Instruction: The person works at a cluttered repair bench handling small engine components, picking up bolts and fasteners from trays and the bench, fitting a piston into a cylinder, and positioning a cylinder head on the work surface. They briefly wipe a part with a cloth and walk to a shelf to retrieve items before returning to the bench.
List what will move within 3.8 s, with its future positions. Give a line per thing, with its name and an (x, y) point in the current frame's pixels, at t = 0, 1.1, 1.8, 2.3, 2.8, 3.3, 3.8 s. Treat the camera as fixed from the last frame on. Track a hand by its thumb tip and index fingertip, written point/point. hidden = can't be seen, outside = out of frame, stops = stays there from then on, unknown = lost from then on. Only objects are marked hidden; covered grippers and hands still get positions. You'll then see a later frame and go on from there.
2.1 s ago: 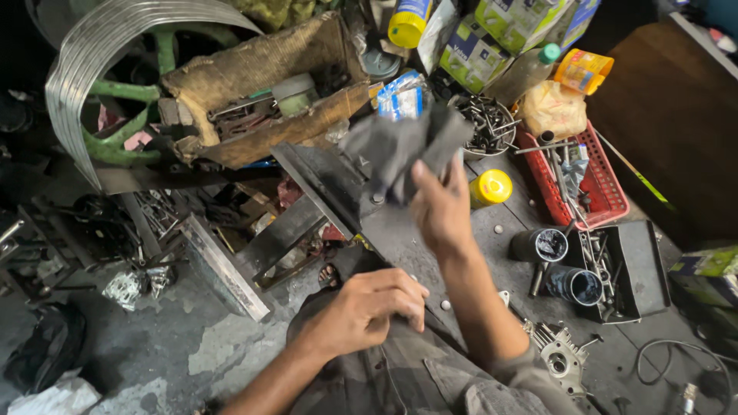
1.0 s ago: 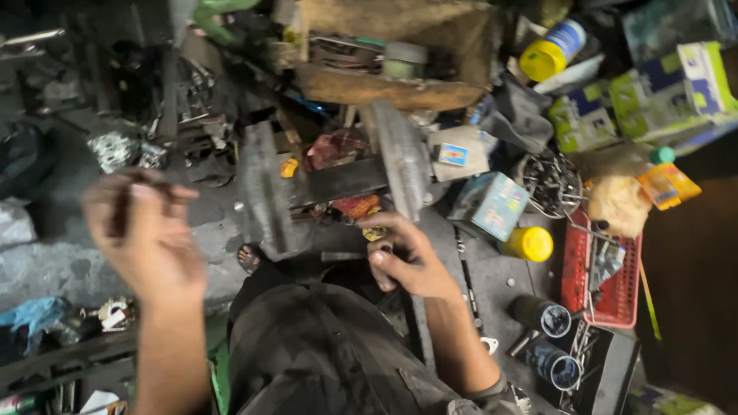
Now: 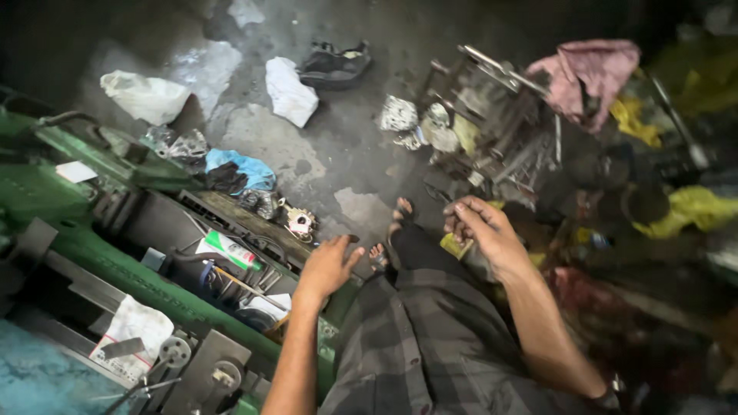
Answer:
engine valve: (443, 197) hidden outside outside outside hidden hidden
left hand: (362, 250)/(353, 240) (160, 40)/(162, 51) outside outside outside outside outside
right hand: (460, 209)/(448, 214) outside outside outside outside outside outside

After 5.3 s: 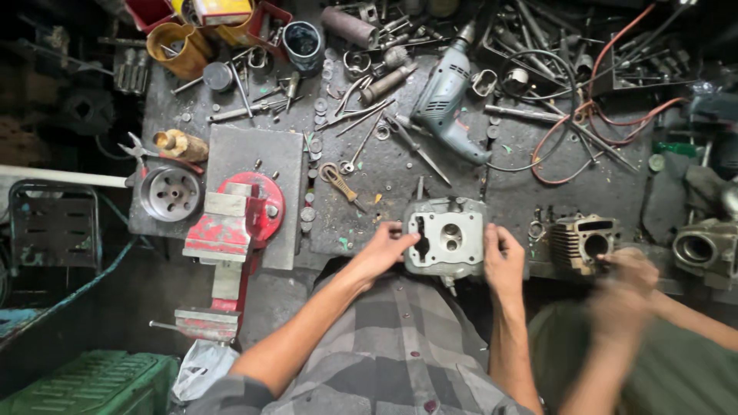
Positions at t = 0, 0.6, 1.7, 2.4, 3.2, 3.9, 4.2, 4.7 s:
engine valve: hidden hidden hidden hidden hidden hidden (427, 204) (409, 206)
silver cylinder head: (445, 239) (415, 247) stops
thin metal rod: (364, 118) (364, 118) (363, 126) outside hidden hidden hidden hidden
left hand: (416, 236)/(400, 227) (355, 143)/(350, 134) (340, 140)/(345, 131) outside outside (392, 168)/(386, 158) (384, 203)/(376, 167) (400, 213)/(400, 208)
right hand: (487, 230)/(483, 247) (463, 230)/(466, 230) (472, 216)/(467, 217) (457, 233)/(453, 232) (463, 225)/(465, 214) (453, 202)/(455, 195) (435, 203)/(437, 193) (416, 210)/(417, 196)

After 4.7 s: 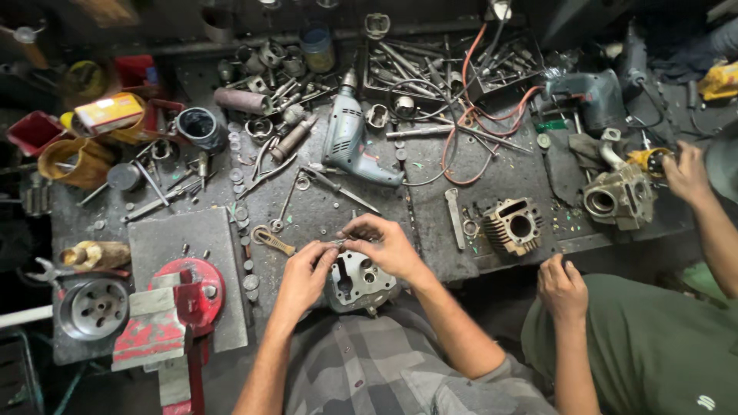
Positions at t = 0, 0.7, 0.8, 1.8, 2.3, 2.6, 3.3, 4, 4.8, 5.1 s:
engine valve: (341, 242) (293, 266) (290, 274) hidden hidden hidden hidden hidden outside outside
blue paste jar with yellowish label: (317, 48) (317, 48) (317, 48) (314, 31) (202, 274) (178, 358) (170, 358) (170, 362) (166, 220) (172, 218)
left hand: (334, 251)/(335, 246) (294, 281)/(281, 276) (292, 286)/(279, 282) outside outside/(103, 398) (103, 388)/(133, 342) (120, 381)/(116, 357) (131, 384)/(122, 358) outside outside
right hand: (348, 244)/(346, 231) (312, 259)/(301, 251) (305, 269)/(295, 262) (288, 29)/outside (222, 303)/(215, 266) (219, 371)/(183, 360) (242, 355)/(213, 349) (246, 342)/(218, 350) (173, 239)/(136, 184) (172, 248)/(141, 189)

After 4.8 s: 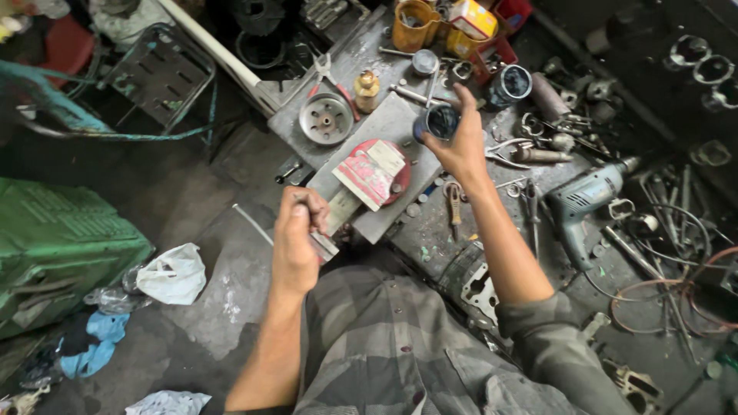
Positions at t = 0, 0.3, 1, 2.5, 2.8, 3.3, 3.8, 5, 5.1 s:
engine valve: (311, 212) (316, 206) (480, 233) (476, 212) (483, 230) (490, 230) (512, 243) (539, 293) (529, 287)
left hand: (304, 205)/(317, 210) (325, 204)/(332, 201) (475, 238)/(471, 236) (477, 221)/(455, 215) (489, 237)/(465, 223) (499, 239)/(485, 219) (513, 251)/(494, 235) (543, 301)/(518, 292) (534, 294)/(512, 287)
right hand: (424, 139)/(458, 87) (419, 144)/(459, 94) (535, 266)/(497, 206) (452, 251)/(489, 212) (507, 266)/(503, 206) (472, 263)/(508, 225) (545, 286)/(551, 219) (529, 345)/(539, 281) (499, 332)/(506, 297)

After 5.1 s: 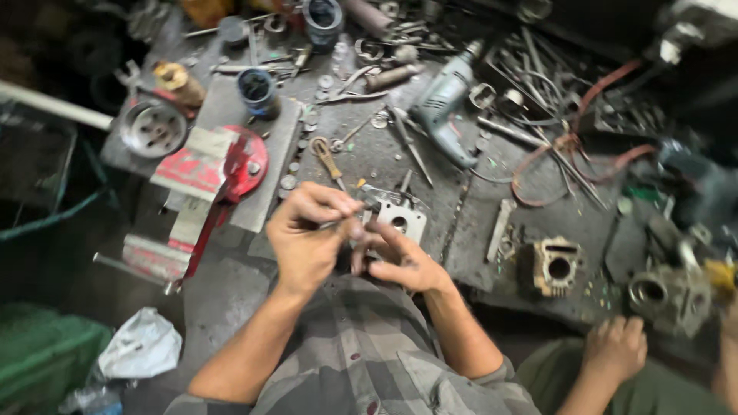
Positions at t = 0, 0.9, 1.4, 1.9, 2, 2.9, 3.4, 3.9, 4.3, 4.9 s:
engine valve: (352, 214) (416, 277) (406, 236) (393, 240) (395, 239) hidden hidden hidden hidden hidden
silver cylinder head: (395, 222) (395, 222) (388, 230) (387, 235) (388, 233) (387, 241) (387, 242) (375, 240) (375, 240) (392, 242)
steel punch: (401, 127) (401, 127) (401, 127) (401, 127) (401, 127) (401, 127) (401, 137) (299, 89) stops
left hand: (359, 219)/(333, 222) (327, 274)/(326, 273) (367, 235)/(365, 194) (357, 238)/(368, 212) (358, 238)/(368, 221) (366, 239)/(367, 227) (364, 250)/(364, 225) (340, 252)/(344, 232) (323, 242)/(325, 231) (372, 233)/(380, 198)
right hand: (374, 268)/(364, 233) (420, 281)/(449, 273) (409, 243)/(424, 232) (393, 252)/(400, 238) (394, 254)/(400, 236) (408, 225)/(416, 220) (404, 163)/(418, 161) (313, 85)/(312, 86) (355, 116)/(356, 103) (422, 265)/(423, 256)

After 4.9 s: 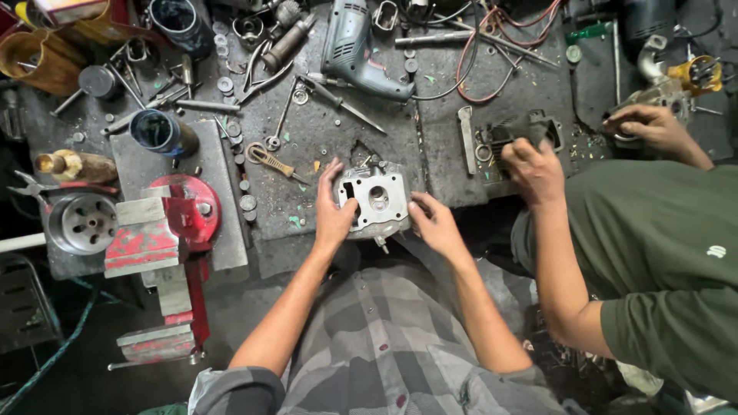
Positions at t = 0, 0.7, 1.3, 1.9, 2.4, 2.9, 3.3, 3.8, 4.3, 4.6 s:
left hand: (351, 202)/(340, 167) (369, 215)/(368, 194) (382, 233)/(378, 204) (383, 238)/(380, 208) (380, 233)/(379, 202) (375, 252)/(380, 202) (366, 243)/(380, 201) (368, 240)/(378, 200) stops
right hand: (412, 206)/(409, 197) (421, 220)/(405, 222) (408, 215)/(391, 212) (408, 221)/(393, 217) (408, 221)/(393, 215) (411, 215)/(393, 209) (415, 211)/(396, 205) (415, 207)/(395, 199) stops

